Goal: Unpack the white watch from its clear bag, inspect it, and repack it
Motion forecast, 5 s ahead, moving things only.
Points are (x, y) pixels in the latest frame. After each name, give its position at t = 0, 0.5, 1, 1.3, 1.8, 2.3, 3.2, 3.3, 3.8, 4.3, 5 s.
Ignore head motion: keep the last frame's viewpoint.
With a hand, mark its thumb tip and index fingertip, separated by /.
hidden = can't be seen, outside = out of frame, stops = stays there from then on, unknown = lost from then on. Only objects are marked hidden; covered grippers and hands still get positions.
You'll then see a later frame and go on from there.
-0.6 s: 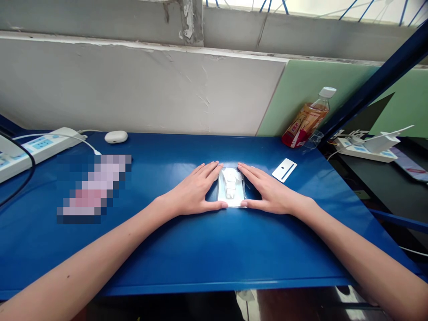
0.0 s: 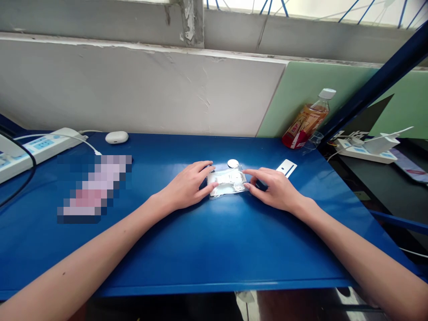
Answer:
left hand: (218, 185)/(216, 170) (220, 198)/(216, 169) (218, 199)/(215, 169) (218, 199)/(216, 169) (218, 199)/(214, 169) (218, 198)/(214, 168) (218, 194)/(220, 172) (218, 196)/(219, 172) (215, 186)/(227, 179) (222, 199)/(221, 166) (222, 200)/(218, 169)
right hand: (247, 184)/(240, 174) (245, 194)/(237, 169) (244, 194)/(238, 169) (244, 193)/(238, 170) (243, 194)/(238, 171) (243, 194)/(242, 168) (244, 190)/(241, 169) (243, 194)/(239, 170) (251, 185)/(241, 180) (248, 177)/(246, 171) (243, 201)/(237, 171)

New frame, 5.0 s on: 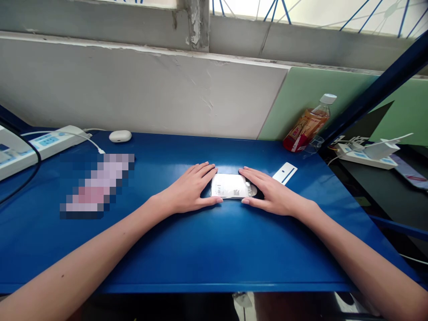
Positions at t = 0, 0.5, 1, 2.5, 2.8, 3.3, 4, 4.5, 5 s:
left hand: (223, 201)/(219, 170) (219, 205)/(218, 170) (219, 204)/(216, 170) (229, 197)/(234, 179) (228, 197)/(234, 180) (228, 197)/(232, 179) (222, 194)/(227, 176) stops
right hand: (243, 202)/(238, 172) (243, 205)/(241, 174) (243, 204)/(242, 174) (248, 190)/(235, 175) (250, 189)/(234, 177) (250, 189)/(239, 168) (245, 188)/(239, 177) (242, 191)/(237, 180) (243, 191)/(238, 182)

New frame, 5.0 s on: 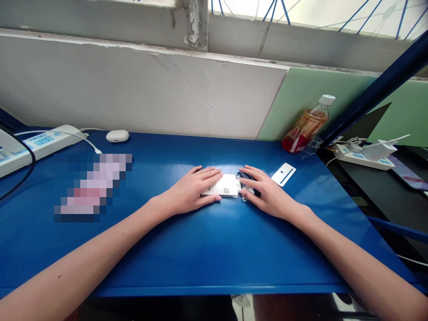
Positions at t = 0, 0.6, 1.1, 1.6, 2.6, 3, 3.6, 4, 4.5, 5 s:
white wristwatch: hidden (242, 184) (245, 185) (252, 187) (252, 176) (262, 163) (264, 157) (249, 174) (262, 174) (232, 162)
clear plastic bag with white label: (225, 185) (224, 184) (225, 185) (226, 185) (226, 184) (223, 184) (225, 185) (210, 178) stops
left hand: (220, 198)/(224, 176) (219, 196)/(224, 175) (219, 198)/(226, 177) (221, 198)/(227, 177) (221, 197)/(226, 178) (215, 195)/(221, 176) (221, 194)/(226, 171) (241, 185)/(241, 170) (248, 189)/(252, 204) (238, 169)/(256, 187)
right hand: (242, 192)/(236, 182) (250, 187)/(245, 183) (245, 194)/(239, 180) (251, 195)/(251, 185) (253, 181)/(248, 176) (268, 163)/(263, 161) (270, 161)/(264, 158) (252, 178)/(245, 173) (259, 181)/(249, 177) (238, 136)/(214, 142)

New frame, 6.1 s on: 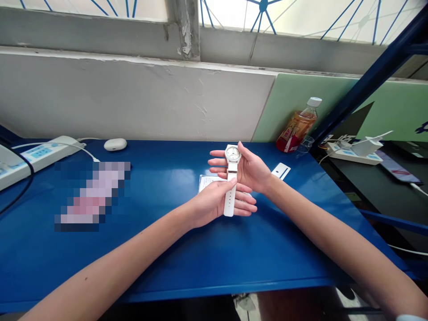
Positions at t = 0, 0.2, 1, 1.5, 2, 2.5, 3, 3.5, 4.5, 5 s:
white wristwatch: (232, 169) (233, 169) (234, 168) (236, 167) (235, 166) (238, 162) (237, 167) stops
left hand: (238, 178)/(252, 192) (237, 179)/(252, 192) (237, 179)/(251, 194) (240, 178)/(254, 191) (238, 179)/(252, 192) (242, 178)/(247, 181) (243, 181)/(253, 190) (246, 187)/(257, 193) (245, 187)/(256, 193) (242, 185)/(255, 193)
right hand: (237, 144)/(212, 154) (239, 143)/(214, 154) (241, 141)/(214, 153) (243, 140)/(217, 147) (241, 143)/(215, 153) (242, 135)/(235, 146) (230, 151)/(219, 149) (230, 150)/(217, 149) (241, 137)/(216, 153) (242, 137)/(216, 154)

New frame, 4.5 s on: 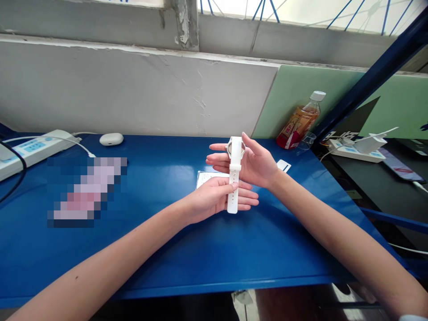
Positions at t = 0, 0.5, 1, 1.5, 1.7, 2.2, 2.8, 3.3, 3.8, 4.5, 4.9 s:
white wristwatch: (235, 166) (235, 165) (243, 156) (247, 147) (250, 142) (234, 164) (235, 169) stops
left hand: (244, 183)/(255, 190) (241, 182)/(254, 190) (223, 161)/(249, 180) (202, 149)/(223, 163) (206, 151)/(228, 165) (246, 178)/(246, 178) (247, 177)/(249, 185) (249, 178)/(251, 191) stops
right hand: (240, 132)/(213, 148) (241, 131)/(214, 149) (249, 124)/(241, 137) (258, 120)/(249, 126) (267, 116)/(253, 119) (228, 147)/(217, 151) (251, 123)/(214, 144) (252, 123)/(214, 147) (254, 122)/(214, 148) (254, 121)/(214, 146) (255, 121)/(214, 144)

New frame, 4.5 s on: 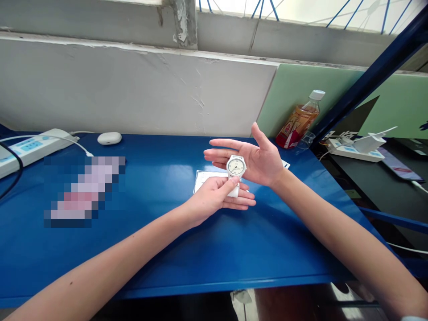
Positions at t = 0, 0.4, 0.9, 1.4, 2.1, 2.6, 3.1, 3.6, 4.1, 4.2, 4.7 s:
white wristwatch: (235, 171) (235, 171) (234, 170) (219, 152) (240, 176) (244, 175) (240, 177) (238, 180) (238, 182) (236, 182) (235, 183)
clear plastic bag with white label: (205, 177) (205, 177) (205, 177) (205, 177) (205, 177) (221, 185) (217, 182) (219, 184) stops
left hand: (248, 175)/(249, 191) (246, 175)/(248, 191) (245, 172)/(246, 188) (225, 159)/(228, 169) (229, 181)/(231, 174) (219, 197)/(222, 173) (217, 193)/(218, 174) (218, 194)/(220, 176) stops
right hand: (252, 120)/(212, 145) (253, 120)/(212, 143) (251, 122)/(215, 141) (242, 126)/(225, 135) (239, 177)/(235, 173) (253, 172)/(246, 172) (247, 174)/(244, 174) (242, 176)/(240, 173) (242, 185)/(238, 180) stops

